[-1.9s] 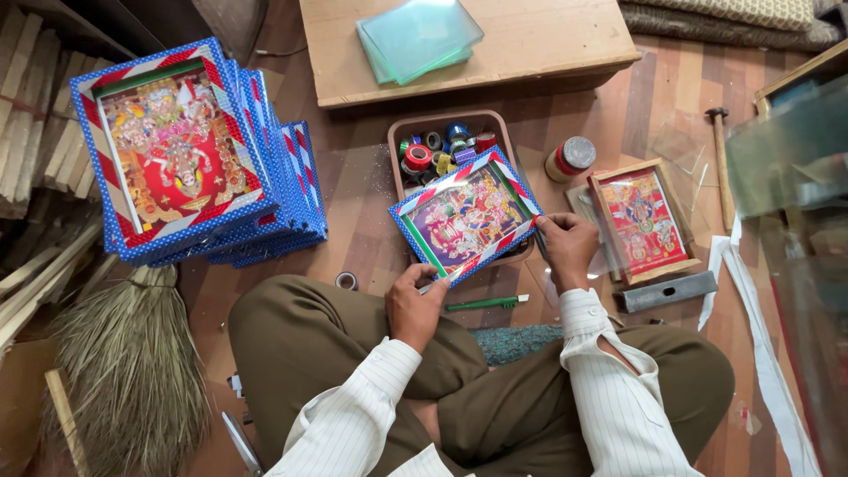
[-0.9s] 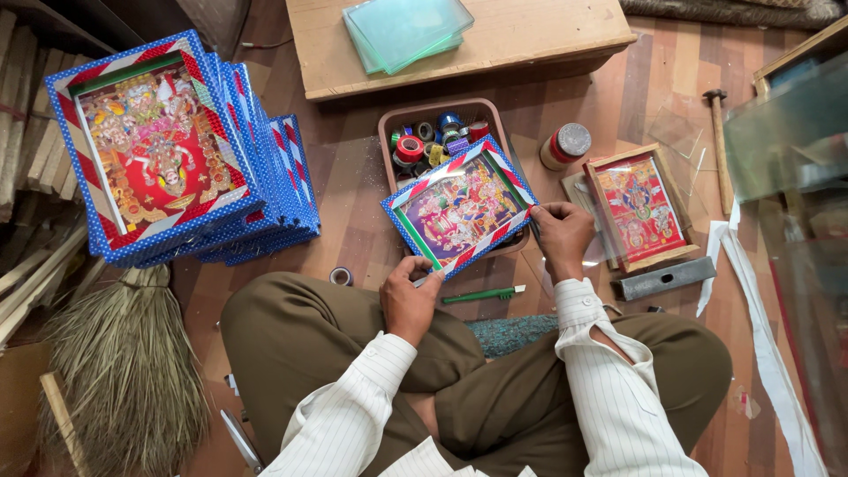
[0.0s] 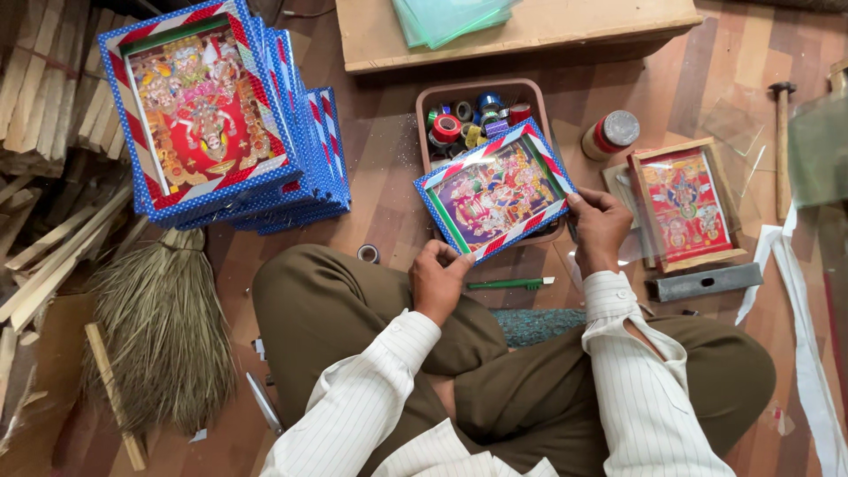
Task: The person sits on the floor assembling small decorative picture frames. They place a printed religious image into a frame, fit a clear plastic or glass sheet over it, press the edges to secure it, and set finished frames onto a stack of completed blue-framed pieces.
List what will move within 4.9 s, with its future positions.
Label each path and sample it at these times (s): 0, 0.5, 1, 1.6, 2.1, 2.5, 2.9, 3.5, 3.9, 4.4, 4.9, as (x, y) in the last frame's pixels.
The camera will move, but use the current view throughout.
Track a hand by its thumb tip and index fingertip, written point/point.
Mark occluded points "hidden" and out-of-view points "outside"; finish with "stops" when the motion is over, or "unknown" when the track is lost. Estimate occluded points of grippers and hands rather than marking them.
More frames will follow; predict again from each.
blue striped frame with purple picture: (497, 191) (497, 193) (498, 193) (494, 198) (483, 203) (479, 202) (483, 206) stops
clear glass offcut: (625, 225) (625, 225) (625, 225) (625, 225) (614, 232) (627, 216) (488, 231) (475, 235) (476, 235) (621, 205) (622, 227)
left hand: (471, 255)/(455, 260) (468, 256)/(455, 262) (469, 256)/(454, 260) (463, 260)/(452, 261) (460, 261)/(445, 263) (454, 260)/(444, 261) (451, 266)/(445, 265) (447, 265)/(443, 265) (448, 267)/(446, 265) (457, 258)/(429, 260) (449, 257)/(440, 269)
right hand: (570, 187)/(574, 183) (571, 189)/(572, 186) (572, 188)/(572, 186) (471, 254)/(554, 233) (614, 229)/(615, 249) (630, 231)/(655, 236) (490, 241)/(513, 209) (472, 242)/(494, 210) (471, 245)/(494, 211) (595, 214)/(619, 208) (618, 257)/(618, 247)

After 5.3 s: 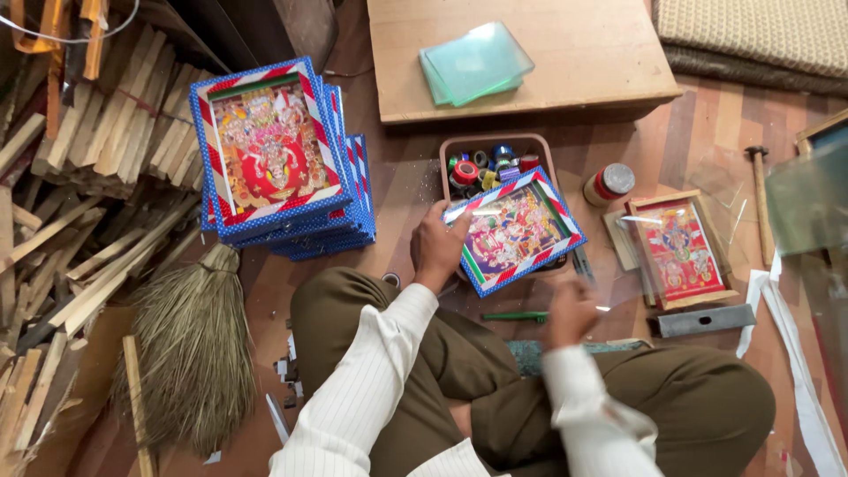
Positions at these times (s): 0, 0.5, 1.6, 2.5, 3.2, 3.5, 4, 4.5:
blue striped frame with purple picture: (514, 231) (507, 225) (501, 226) (501, 226) (495, 216) stops
small roll of striped tape: hidden hidden (501, 304) (467, 292) (470, 275) stops
left hand: (469, 210)/(449, 200) (469, 239)/(451, 233) (519, 312)/(501, 259) (494, 286)/(469, 297) (485, 275)/(479, 269) stops
right hand: (566, 268)/(571, 270) (517, 285)/(518, 273) (534, 302)/(518, 295) (556, 261)/(554, 260) (558, 249)/(559, 253) (558, 250)/(560, 253) (557, 250)/(563, 250) (553, 249)/(557, 245)

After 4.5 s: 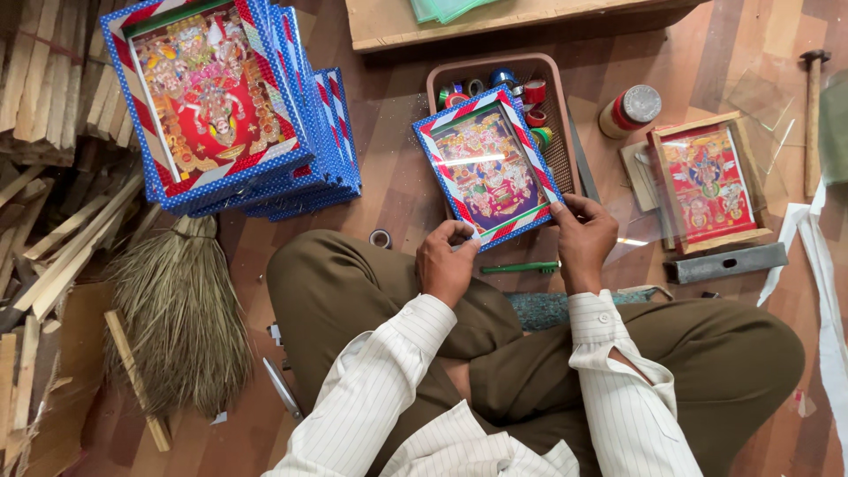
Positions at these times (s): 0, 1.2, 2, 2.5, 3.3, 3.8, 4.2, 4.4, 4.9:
clear glass offcut: (649, 201) (649, 201) (642, 202) (619, 199) (497, 218) (497, 218) (495, 217) (604, 184) (648, 215)
left hand: (476, 241)/(469, 233) (473, 244)/(454, 234) (472, 243)/(451, 234) (465, 248)/(447, 238) (462, 250)/(453, 241) (463, 248)/(454, 241) (446, 231)/(450, 234) (468, 243)/(454, 254) (479, 248)/(470, 255)
right hand: (556, 201)/(561, 196) (481, 239)/(568, 222) (633, 220)/(634, 227) (602, 202)/(614, 199) (486, 230)/(513, 201) (486, 231)/(514, 203) (486, 233)/(517, 203) (571, 199)/(585, 187) (654, 238)/(655, 230)

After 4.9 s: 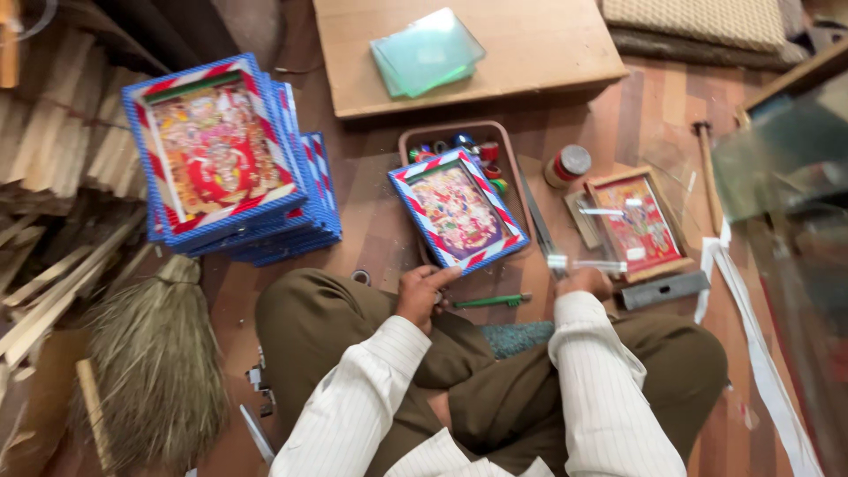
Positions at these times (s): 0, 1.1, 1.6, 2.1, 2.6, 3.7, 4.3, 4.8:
blue striped frame with purple picture: (458, 212) (371, 103) (221, 115) (222, 136) stops
small roll of striped tape: hidden hidden hidden hidden (476, 297) (486, 282) stops
clear glass offcut: (594, 241) hidden hidden hidden (599, 243) (658, 237) (714, 235) (805, 292)
left hand: (457, 269)/(449, 277) (395, 224)/(414, 241) (389, 232)/(395, 224) (448, 259)/(432, 228) (490, 307)/(496, 258) (583, 307)/(576, 283) (589, 323)/(580, 320) (597, 341)/(589, 338)
right hand: (599, 257)/(600, 252) (424, 155)/(411, 144) (242, 160)/(248, 154) (454, 183)/(452, 175) (702, 221)/(712, 232) (661, 237)/(669, 242) (724, 220)/(718, 226) (822, 293)/(807, 293)

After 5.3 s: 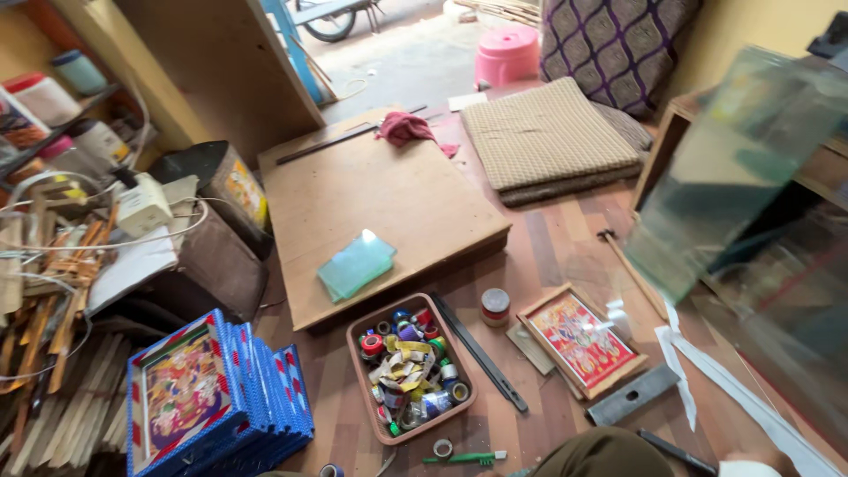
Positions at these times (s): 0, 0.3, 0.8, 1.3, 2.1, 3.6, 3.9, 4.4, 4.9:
clear glass offcut: (721, 393) (729, 406) (740, 425) stops
wooden frame with red picture: (580, 339) (580, 339) (580, 339) (580, 339) (580, 339) (517, 283) (390, 364) (356, 388) (370, 387)
clear glass sheet: hidden hidden hidden (578, 313) (471, 248) (427, 246) stops
clear rectangular glass pane: hidden hidden hidden hidden (596, 264) (383, 247) (325, 299) (362, 383) (382, 385)
left hand: (512, 452)/(510, 447) (513, 463)/(510, 454) (537, 339)/(526, 342) (561, 328)/(552, 329) (452, 241)/(447, 238) (339, 285)/(337, 283) (266, 363)/(265, 357) (296, 394)/(297, 390) (326, 399)/(320, 394)
right hand: (746, 391)/(740, 395) (688, 341)/(689, 344) (616, 341)/(619, 346) (607, 339)/(615, 339) (580, 283)/(583, 283) (503, 319)/(505, 312) (407, 407)/(398, 403) (448, 380)/(442, 385) (437, 390)/(443, 380)

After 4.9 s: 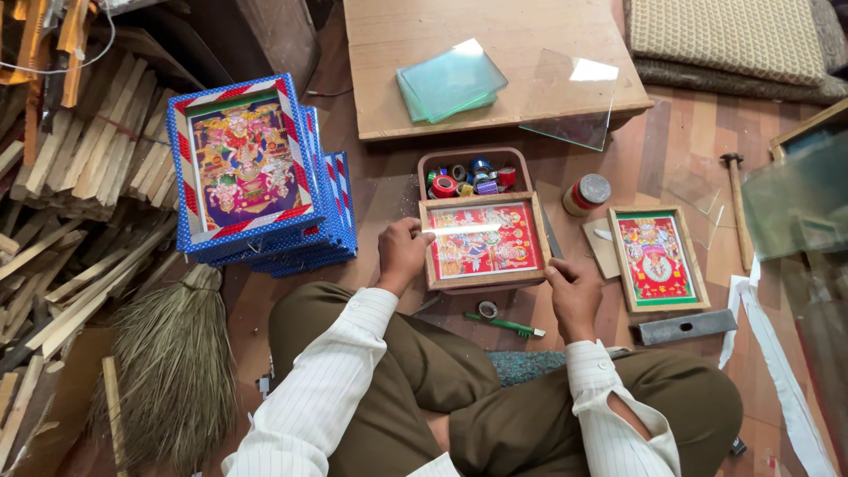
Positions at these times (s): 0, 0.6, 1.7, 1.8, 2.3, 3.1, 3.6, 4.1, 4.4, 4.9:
left hand: (433, 235)/(425, 228) (441, 291)/(440, 262) (441, 285)/(436, 274) (441, 286)/(435, 275) (439, 287)/(440, 266) (498, 352)/(491, 331) (484, 390)/(479, 382) (423, 392)/(416, 375) (420, 338)/(412, 323) (433, 224)/(415, 221)
right hand: (549, 267)/(554, 259) (545, 283)/(551, 261) (534, 280)/(543, 262) (534, 281)/(543, 261) (539, 280)/(541, 269) (550, 285)/(567, 266) (579, 263)/(594, 251) (567, 257)/(578, 250) (561, 261)/(569, 254) (548, 236)/(560, 227)

